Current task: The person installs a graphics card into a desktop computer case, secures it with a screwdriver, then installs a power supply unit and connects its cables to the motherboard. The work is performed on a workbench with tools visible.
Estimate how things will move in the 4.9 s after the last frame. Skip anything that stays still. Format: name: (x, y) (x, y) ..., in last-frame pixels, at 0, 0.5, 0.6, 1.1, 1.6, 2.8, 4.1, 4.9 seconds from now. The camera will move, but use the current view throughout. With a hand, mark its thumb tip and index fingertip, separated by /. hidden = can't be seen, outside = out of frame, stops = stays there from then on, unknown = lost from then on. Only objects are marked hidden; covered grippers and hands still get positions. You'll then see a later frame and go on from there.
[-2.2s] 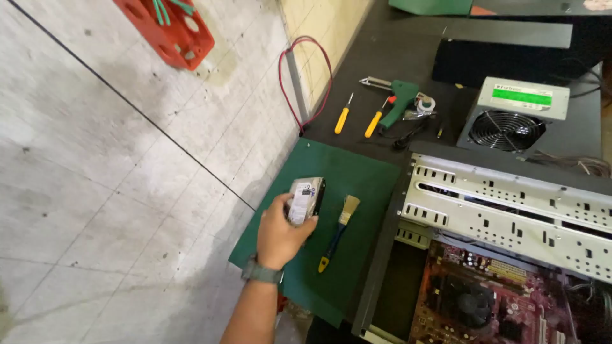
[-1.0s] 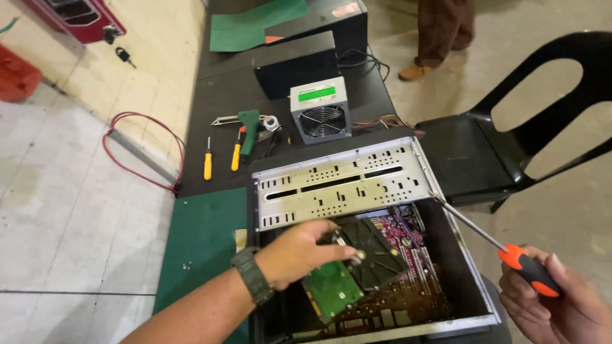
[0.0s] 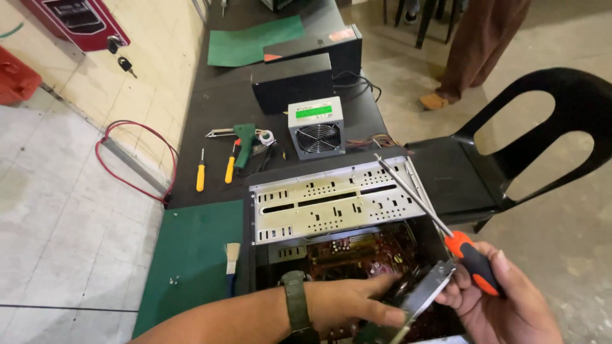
hard disk drive: (411, 304) (417, 279) (413, 271) (407, 272) (398, 250) (411, 248) (406, 244) (403, 236)
orange and black screwdriver: (447, 232) (477, 233) (499, 231) (516, 242) (511, 249) (482, 253) (471, 255) (470, 242)
left hand: (399, 313)/(396, 274) (410, 338)/(409, 229) (412, 328)/(405, 224) (404, 302)/(426, 239) (372, 263)/(414, 274) (403, 273)/(433, 282) (400, 266)/(421, 268) (403, 259)/(426, 260)
right hand: (498, 255)/(459, 251) (528, 262)/(495, 253) (548, 261)/(517, 268) (566, 273)/(542, 266) (566, 278)/(525, 268) (537, 277)/(503, 272) (525, 280)/(492, 271) (524, 272)/(494, 261)

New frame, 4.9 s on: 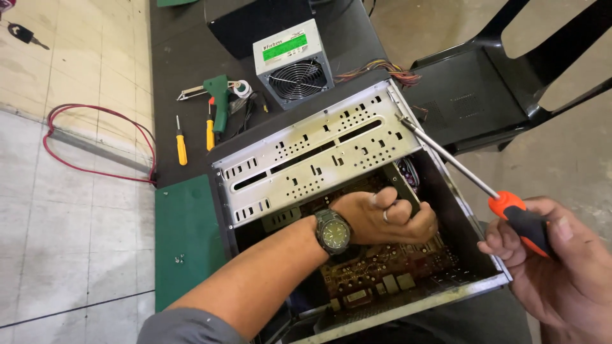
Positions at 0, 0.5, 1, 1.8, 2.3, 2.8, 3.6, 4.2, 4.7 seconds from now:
hard disk drive: (402, 191) (398, 192) (393, 194) (387, 194) (388, 200) (392, 201) (385, 181) (385, 177) hidden
orange and black screwdriver: (488, 191) (484, 190) (481, 190) (483, 189) (482, 188) (483, 187) (486, 188) (478, 185) (472, 184)
left hand: (402, 219)/(431, 218) (391, 220)/(420, 216) (409, 211)/(414, 214) (401, 225)/(413, 222) (411, 237)/(418, 228) (440, 241)/(418, 217) (412, 195)/(400, 187) (412, 208)/(404, 197) (371, 201)/(404, 176)
right hand: (560, 226)/(519, 212) (556, 224)/(514, 214) (553, 224)/(513, 213) (553, 226)/(511, 212) (551, 227)/(513, 213) (552, 229)/(518, 214) (554, 229)/(519, 214) (547, 226)/(508, 217) (547, 229)/(512, 212)

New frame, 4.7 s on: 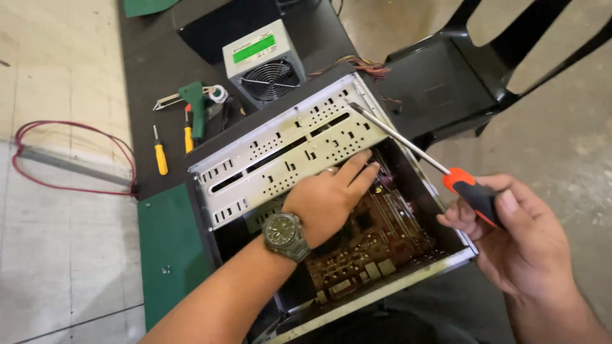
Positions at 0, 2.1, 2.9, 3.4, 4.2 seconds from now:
hard disk drive: hidden outside outside (268, 336) (377, 145)
orange and black screwdriver: (438, 166) (243, 177) (199, 222) stops
left hand: (345, 191)/(374, 164) outside outside unknown
right hand: (504, 201)/(473, 189) (243, 139)/(266, 159) (176, 208)/(190, 198) (115, 228)/(131, 212) (440, 173)/(440, 188)

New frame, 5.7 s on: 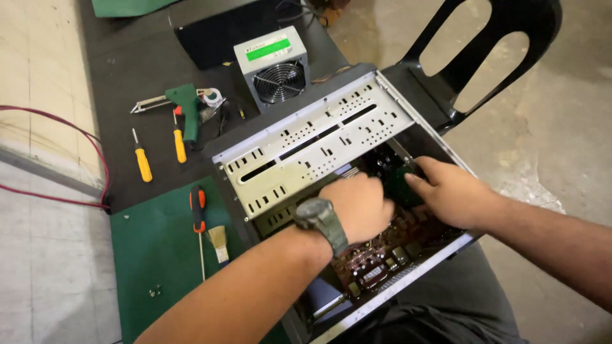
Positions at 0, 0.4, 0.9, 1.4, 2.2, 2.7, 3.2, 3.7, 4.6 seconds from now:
hard disk drive: (399, 177) (397, 174) (392, 164) (392, 160) (387, 162) (390, 163) (389, 161) (391, 160) (387, 156)
left hand: (389, 208)/(372, 201) (379, 209)/(368, 171) (365, 160)/(355, 121) (342, 171)/(352, 119) (341, 168)/(352, 124) stops
right hand: (406, 178)/(410, 170) (401, 174)/(409, 176) (398, 168)/(408, 170) (390, 171)/(397, 161) (388, 177)/(397, 171) (391, 172)/(395, 161) (392, 167)/(393, 153) (392, 180)/(395, 178) (381, 166)/(381, 174)

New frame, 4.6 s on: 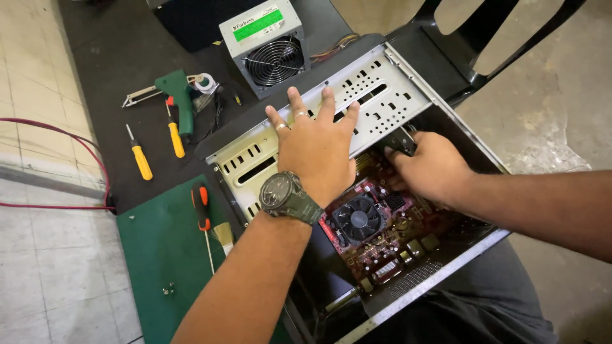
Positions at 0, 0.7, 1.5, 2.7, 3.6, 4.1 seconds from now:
right hand: (392, 155)/(393, 163) (392, 155)/(397, 159) (387, 153)/(400, 156) (393, 165)/(408, 173) (383, 159)/(410, 168) (385, 142)/(411, 156)

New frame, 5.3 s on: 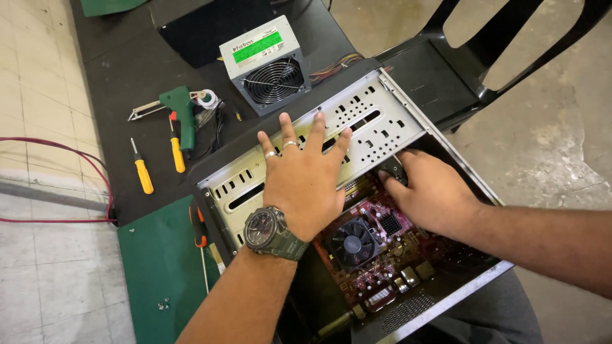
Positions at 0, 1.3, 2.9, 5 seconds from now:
orange and black screwdriver: (202, 247) (202, 247) (182, 250) (512, 119)
left hand: (346, 193)/(347, 133) (345, 191)/(347, 133) (201, 236)/(193, 245) (459, 202)/(441, 210)
right hand: (383, 175)/(399, 179) (383, 178)/(410, 189) unknown

